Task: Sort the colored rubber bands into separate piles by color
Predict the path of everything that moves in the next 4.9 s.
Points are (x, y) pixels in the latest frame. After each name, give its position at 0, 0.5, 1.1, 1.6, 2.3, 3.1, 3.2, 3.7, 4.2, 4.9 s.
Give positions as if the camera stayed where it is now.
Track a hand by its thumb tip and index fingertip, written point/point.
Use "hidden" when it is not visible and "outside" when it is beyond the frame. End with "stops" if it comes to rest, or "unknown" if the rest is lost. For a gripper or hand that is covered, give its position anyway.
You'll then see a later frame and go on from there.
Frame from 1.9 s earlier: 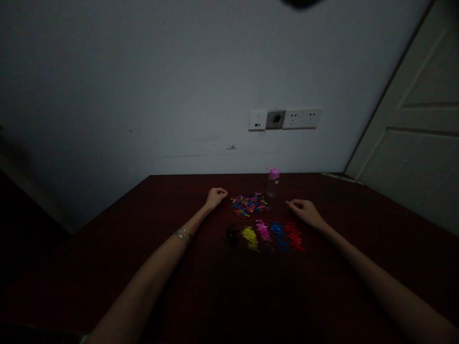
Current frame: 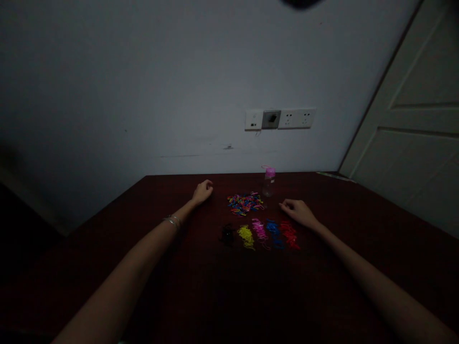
pink rubber band: hidden hidden (262, 209) (263, 208) (260, 219) hidden hidden hidden hidden hidden
red rubber band: hidden hidden hidden hidden hidden hidden hidden (232, 209) (231, 207) (269, 215)
left hand: (211, 188)/(212, 185) (207, 189)/(209, 187) (205, 187)/(207, 188) (204, 188)/(207, 188) (205, 188)/(208, 187) (221, 204)/(223, 206) (225, 207)/(228, 208) (229, 211)/(232, 211) (227, 206)/(231, 209) (264, 214)/(267, 216)
right hand: (281, 205)/(283, 211) (272, 209)/(270, 207) (265, 209)/(265, 208) (266, 209)/(265, 210) (267, 219)/(264, 221) (275, 203)/(278, 209) stops

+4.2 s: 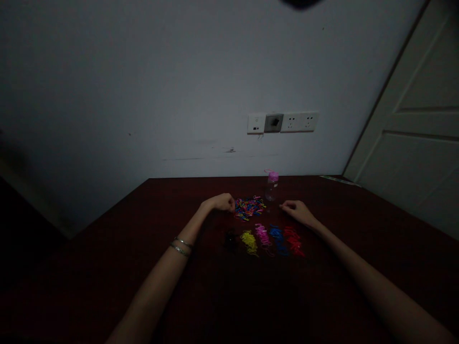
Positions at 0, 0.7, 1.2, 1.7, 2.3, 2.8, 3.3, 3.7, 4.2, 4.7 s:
red rubber band: (234, 211) (273, 219) hidden hidden hidden hidden hidden hidden hidden hidden
blue rubber band: hidden hidden hidden hidden hidden hidden (261, 209) (265, 201) (274, 209) (276, 222)
left hand: (230, 210)/(233, 213) (268, 219)/(270, 221) (291, 232)/(294, 225) (230, 187)/(231, 188) (219, 194)/(219, 195) (220, 195)/(220, 196) stops
right hand: (281, 206)/(283, 212) (281, 205)/(283, 212) (281, 206)/(282, 212) (280, 209)/(278, 212) (260, 216)/(259, 213) (262, 213)/(260, 213) (263, 210)/(261, 210) (268, 202)/(266, 203) (277, 208)/(278, 210) (279, 221)/(278, 222)

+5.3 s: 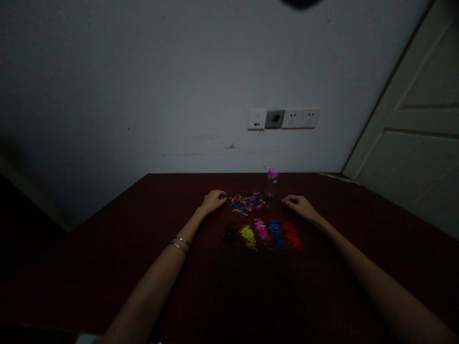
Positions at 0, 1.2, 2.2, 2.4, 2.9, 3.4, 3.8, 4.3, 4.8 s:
red rubber band: hidden (230, 199) (260, 202) (281, 216) (291, 228) hidden hidden hidden hidden
left hand: (226, 199)/(227, 196) (229, 197)/(229, 198) (258, 200)/(259, 201) (277, 215)/(278, 217) (288, 228)/(291, 227) (230, 187)/(233, 184) (207, 187)/(208, 184) stops
right hand: (283, 201)/(283, 206) (283, 203)/(282, 206) (283, 203)/(282, 206) (283, 203)/(281, 206) (282, 202)/(281, 207) (282, 203)/(281, 206) (283, 204)/(281, 207) (265, 210)/(262, 209) (260, 210)/(259, 209)

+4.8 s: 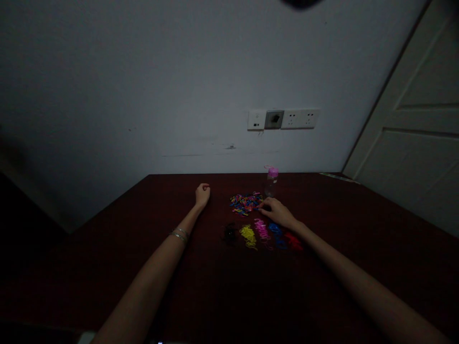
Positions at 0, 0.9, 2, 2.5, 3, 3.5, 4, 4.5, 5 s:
blue rubber band: (258, 208) (267, 199) hidden hidden hidden hidden hidden hidden hidden
pink rubber band: hidden hidden hidden hidden hidden (233, 209) (233, 209) (225, 202) (222, 198)
left hand: (207, 189)/(209, 186) (207, 189)/(209, 187) (211, 191)/(215, 190) (232, 209)/(232, 208) (233, 211)/(233, 212) (232, 209)/(233, 210) (232, 210)/(234, 210) (223, 201)/(224, 202) (222, 197)/(220, 198)
right hand: (261, 210)/(259, 209) (270, 197)/(269, 199) (279, 212)/(278, 214) stops

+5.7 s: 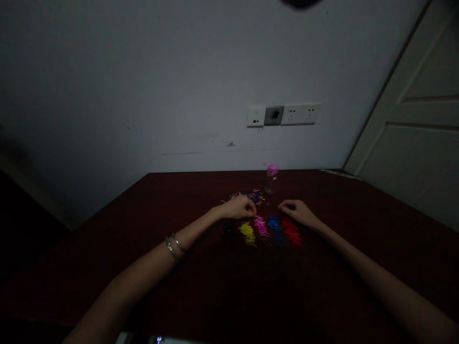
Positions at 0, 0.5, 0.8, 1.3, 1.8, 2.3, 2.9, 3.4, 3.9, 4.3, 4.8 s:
yellow rubber band: (222, 201) (222, 201) (222, 201) (222, 201) (222, 201) (222, 201) (223, 201) (223, 201) (227, 199) (243, 202) (246, 227)
left hand: (253, 216)/(255, 218) (253, 209)/(254, 208) (221, 187)/(221, 187) (215, 186)/(216, 187) stops
right hand: (281, 208)/(278, 211) (281, 208)/(278, 210) (281, 208)/(278, 211) (276, 206)/(274, 207) (233, 205)/(228, 200) (226, 202)/(223, 197) (224, 201)/(223, 196) (225, 201)/(222, 198) (232, 197)/(226, 193) (249, 204)/(244, 199) (256, 232)/(249, 227)

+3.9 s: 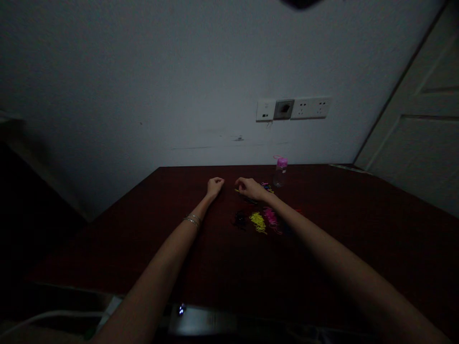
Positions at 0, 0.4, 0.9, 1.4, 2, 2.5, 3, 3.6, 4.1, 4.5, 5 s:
yellow rubber band: (237, 191) (254, 193) (258, 215) hidden hidden hidden hidden hidden hidden hidden hidden
blue rubber band: hidden hidden hidden hidden hidden hidden (240, 190) (280, 201) (282, 209) hidden hidden
left hand: (223, 181)/(224, 181) (223, 181)/(224, 181) (223, 181)/(224, 182) (226, 183)/(227, 184) (239, 196)/(240, 195) (238, 194)/(239, 194) (239, 189)/(239, 190) (274, 201)/(277, 202) (279, 207)/(281, 208) (247, 174)/(248, 183) (231, 176)/(233, 183)
right hand: (241, 189)/(236, 185) (259, 196)/(254, 190) (266, 221)/(259, 217) (276, 205)/(271, 202) (295, 198)/(291, 196) (295, 199)/(291, 196) (295, 199)/(291, 197) (294, 199)/(290, 197) (294, 200)/(290, 198) stops

